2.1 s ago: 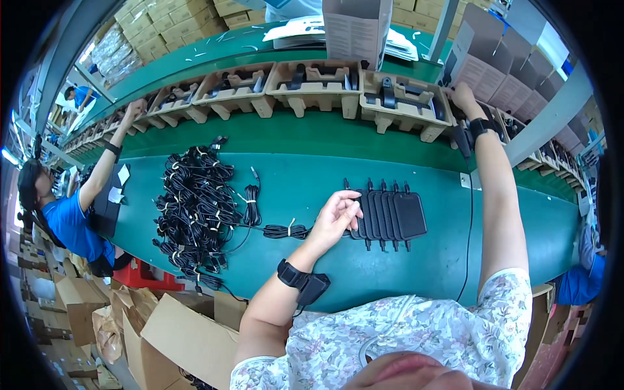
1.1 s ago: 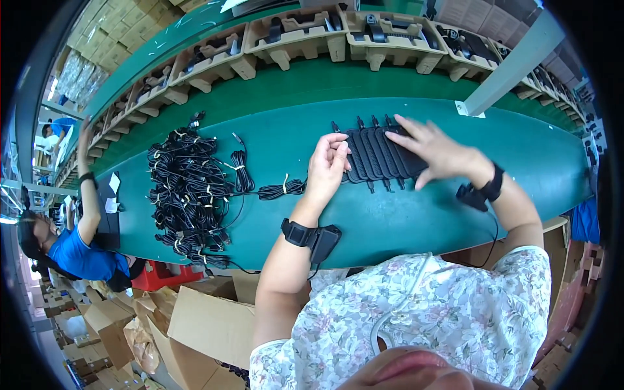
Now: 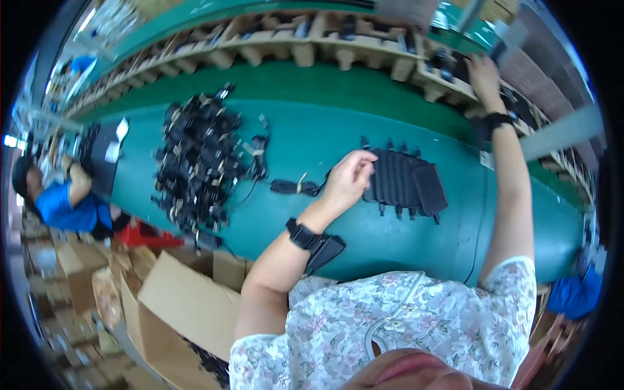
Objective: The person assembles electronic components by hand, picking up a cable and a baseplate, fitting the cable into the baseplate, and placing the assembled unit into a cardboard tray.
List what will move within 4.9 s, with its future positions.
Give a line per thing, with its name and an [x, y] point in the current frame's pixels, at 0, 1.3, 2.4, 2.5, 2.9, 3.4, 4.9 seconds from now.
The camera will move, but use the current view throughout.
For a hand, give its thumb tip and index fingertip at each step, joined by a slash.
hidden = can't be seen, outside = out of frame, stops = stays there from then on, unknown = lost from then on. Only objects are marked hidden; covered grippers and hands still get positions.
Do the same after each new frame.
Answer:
black flat baseplate: [462, 68] hidden hidden hidden hidden [518, 96] [518, 96]
black flat baseplate: [429, 188] [429, 188] [429, 188] [429, 188] [429, 188] [429, 188] [454, 152]
bundled black cable: [295, 187] [370, 105] [438, 60] [457, 66] [482, 61] [469, 66] hidden
left hand: [368, 165]/[372, 159] [376, 107]/[381, 107] [353, 130]/[352, 126] [355, 132]/[353, 128] [356, 149]/[355, 142] [355, 152]/[355, 145] [357, 155]/[359, 149]
right hand: [470, 59]/[470, 51] [386, 99]/[380, 92] [452, 61]/[446, 46] [462, 58]/[457, 46] [482, 58]/[486, 61] [469, 62]/[471, 63] [464, 130]/[464, 120]

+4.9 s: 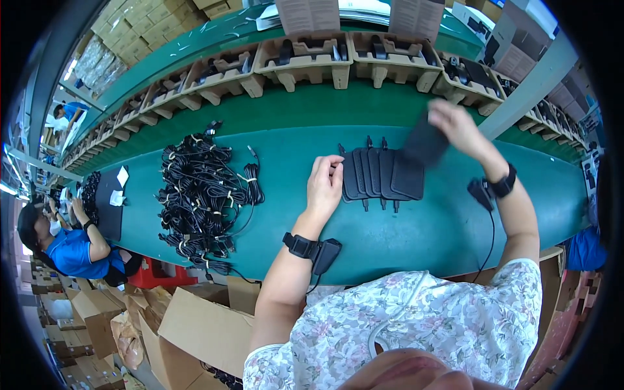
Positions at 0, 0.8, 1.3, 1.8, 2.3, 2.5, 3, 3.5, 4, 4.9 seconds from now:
black flat baseplate: [426, 141] [406, 48] [417, 49] [431, 51] stops
bundled black cable: [253, 182] [253, 182] [253, 182] [288, 164] [350, 133] [347, 134] [359, 175] [417, 32] [406, 45] [419, 52]
left hand: [339, 166]/[339, 161] [337, 169]/[340, 164] [344, 161]/[346, 156] [353, 165]/[351, 156] [323, 147]/[317, 134] [322, 140]/[343, 138] [350, 158]/[365, 178] [338, 159]/[348, 159] [334, 160]/[340, 159] [336, 162]/[338, 157]
right hand: [432, 119]/[431, 110] [404, 38]/[402, 32] [285, 124]/[267, 122] [297, 171]/[285, 161] [351, 146]/[344, 133] [349, 141]/[345, 124] [365, 182]/[344, 156] [417, 34]/[421, 30] [407, 39]/[409, 39] [424, 62]/[422, 56]

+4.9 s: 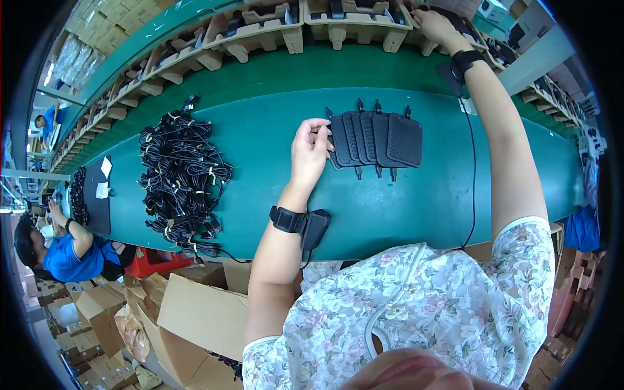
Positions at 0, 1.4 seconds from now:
black flat baseplate: [404, 140] [377, 10]
right hand: [420, 24]/[418, 18] outside

